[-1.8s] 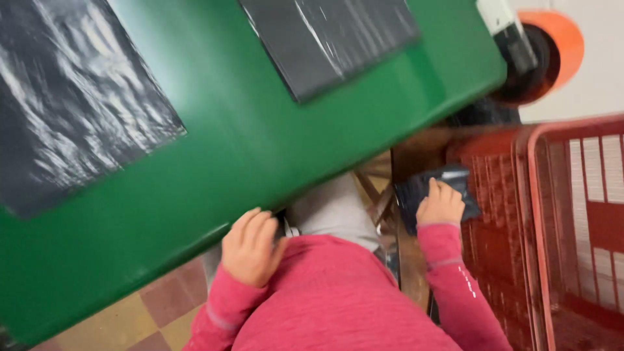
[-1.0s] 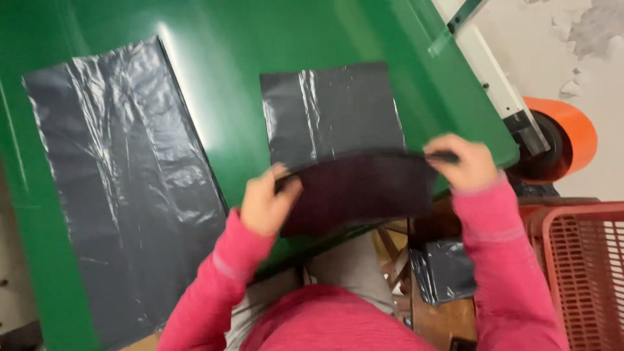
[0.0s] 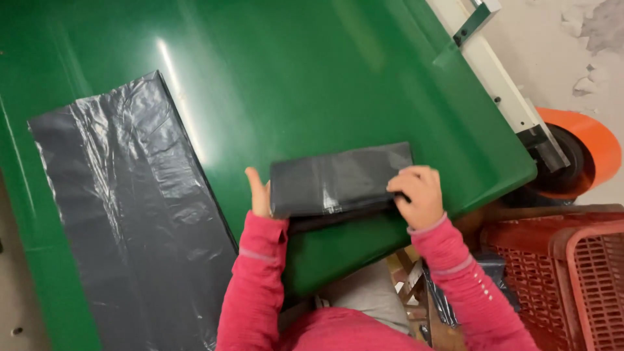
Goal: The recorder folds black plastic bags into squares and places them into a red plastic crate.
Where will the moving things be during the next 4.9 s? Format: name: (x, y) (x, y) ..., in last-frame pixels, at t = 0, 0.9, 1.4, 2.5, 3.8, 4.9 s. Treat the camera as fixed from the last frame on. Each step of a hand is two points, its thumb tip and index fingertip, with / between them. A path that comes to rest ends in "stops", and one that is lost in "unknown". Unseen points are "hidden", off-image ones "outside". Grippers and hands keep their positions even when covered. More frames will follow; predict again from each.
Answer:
black plastic bag: (341, 182) (361, 228) (403, 263) outside stops
black plastic bag: (135, 219) (135, 219) (135, 219) (107, 317) (164, 214) (126, 291)
left hand: (252, 167)/(293, 161) (326, 204)/(324, 211) (375, 235)/(362, 231) outside (38, 205)/(23, 200) outside
right hand: (398, 193)/(392, 188) (376, 245)/(372, 230) (417, 260)/(452, 231) outside (141, 164)/(127, 139) outside/(87, 350)

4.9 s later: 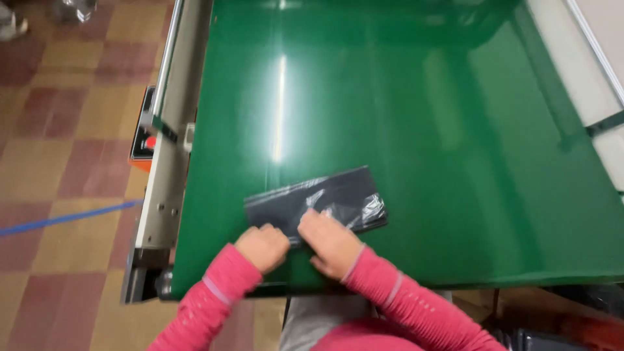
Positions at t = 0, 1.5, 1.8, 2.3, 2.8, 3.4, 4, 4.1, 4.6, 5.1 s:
black plastic bag: (317, 205) outside outside outside stops
black plastic bag: hidden hidden hidden hidden outside outside outside (510, 168) (488, 186) (440, 169)
left hand: (281, 252)/(277, 248) outside outside (417, 309)/(411, 299) (282, 177)/(273, 188) (375, 255)/(369, 229) (446, 276)/(466, 232) (451, 279)/(468, 238) (451, 209)/(445, 199) (403, 110)/(391, 99)
right hand: (316, 257)/(301, 225) outside outside (478, 310)/(489, 302) (381, 225)/(387, 214) (405, 253)/(426, 222) (460, 275)/(501, 244) (473, 278)/(516, 245) (574, 238)/(577, 225) (495, 124)/(501, 114)

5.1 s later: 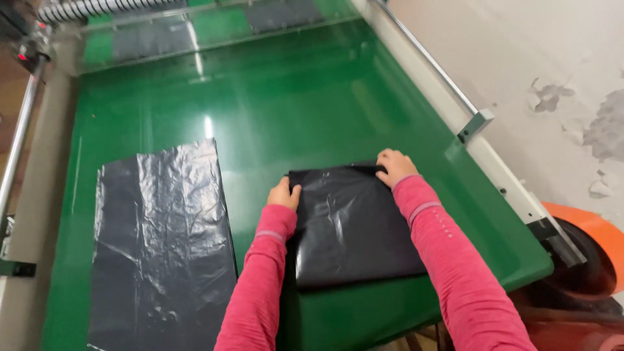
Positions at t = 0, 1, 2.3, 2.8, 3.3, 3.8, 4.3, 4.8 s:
black plastic bag: (353, 224) (377, 255) (386, 280) stops
black plastic bag: (161, 249) (161, 249) (161, 249) (167, 307) (184, 342) (214, 268) (217, 268) (203, 270)
left hand: (300, 185)/(288, 177) (329, 253)/(312, 231) outside/(300, 329) outside outside (87, 276)/(82, 268) (111, 246)/(90, 238) (53, 298)/(118, 277)
right hand: (378, 175)/(378, 165) (407, 278)/(408, 257) outside/(433, 330) outside outside (195, 230)/(199, 221) (200, 227)/(203, 213) (208, 293)/(195, 292)

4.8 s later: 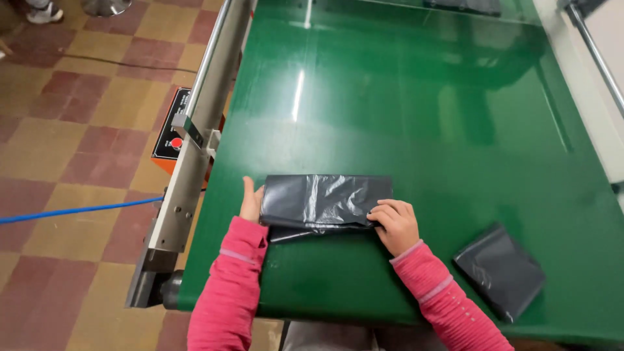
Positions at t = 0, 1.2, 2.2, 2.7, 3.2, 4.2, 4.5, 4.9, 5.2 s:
black plastic bag: (499, 272) (499, 272) (498, 274) outside outside hidden hidden hidden hidden
black plastic bag: (327, 205) (351, 240) (472, 257) (545, 319) outside hidden hidden hidden hidden
black plastic bag: (463, 6) (463, 6) (463, 6) (463, 6) (463, 6) (463, 6) (463, 6) outside outside
left hand: (246, 180)/(284, 183) (379, 253)/(367, 249) (522, 264)/(504, 244) outside (427, 294)/(429, 284) outside outside outside outside
right hand: (377, 223)/(372, 217) (394, 269)/(394, 266) (564, 296)/outside outside outside outside outside outside outside

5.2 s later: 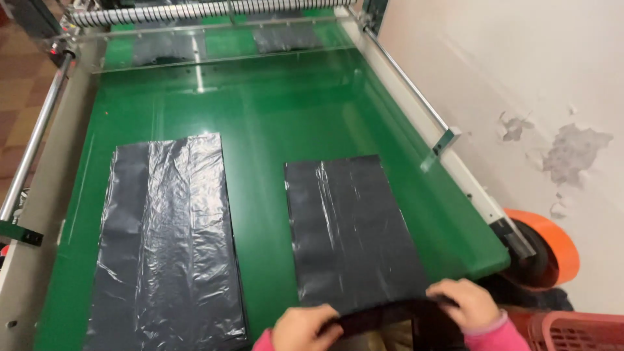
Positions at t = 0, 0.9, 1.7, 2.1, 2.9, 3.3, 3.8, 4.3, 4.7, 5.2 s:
black plastic bag: (353, 239) (335, 195) (347, 207) (341, 239) (344, 266) stops
black plastic bag: (168, 244) (168, 244) (168, 244) (168, 244) (132, 275) (88, 295) (144, 329) (178, 290) (177, 289) (160, 311)
left hand: (337, 331)/(334, 321) (287, 171)/(280, 166) (314, 238)/(299, 207) (326, 265)/(323, 264) outside/(87, 322) outside outside (74, 260)/(69, 257) (99, 262)/(81, 249) (22, 336)/(62, 313)
right hand: (442, 304)/(431, 293) (353, 160)/(355, 148) (387, 224)/(383, 217) (337, 289)/(327, 274) outside/(265, 331) outside outside (184, 228)/(185, 218) (179, 235)/(179, 223) (188, 325)/(173, 322)

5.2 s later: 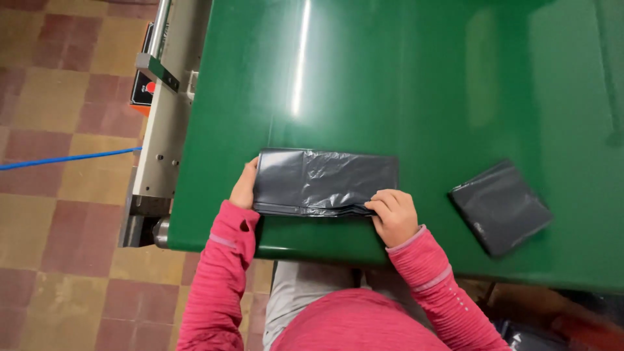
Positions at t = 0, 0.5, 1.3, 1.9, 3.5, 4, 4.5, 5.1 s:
black plastic bag: (500, 208) (500, 208) (500, 208) (539, 213) outside hidden hidden hidden
black plastic bag: (327, 183) (336, 205) (363, 194) (576, 218) outside outside stops
black plastic bag: outside outside outside outside outside outside outside (607, 222)
left hand: (248, 164)/(264, 156) (284, 236)/(279, 235) (358, 197)/(339, 189) (559, 193)/(540, 184) unknown
right hand: (376, 212)/(369, 204) (321, 259)/(312, 237) (372, 208)/(368, 200) (610, 237)/outside outside outside (542, 340)/(590, 305) (611, 345)/outside

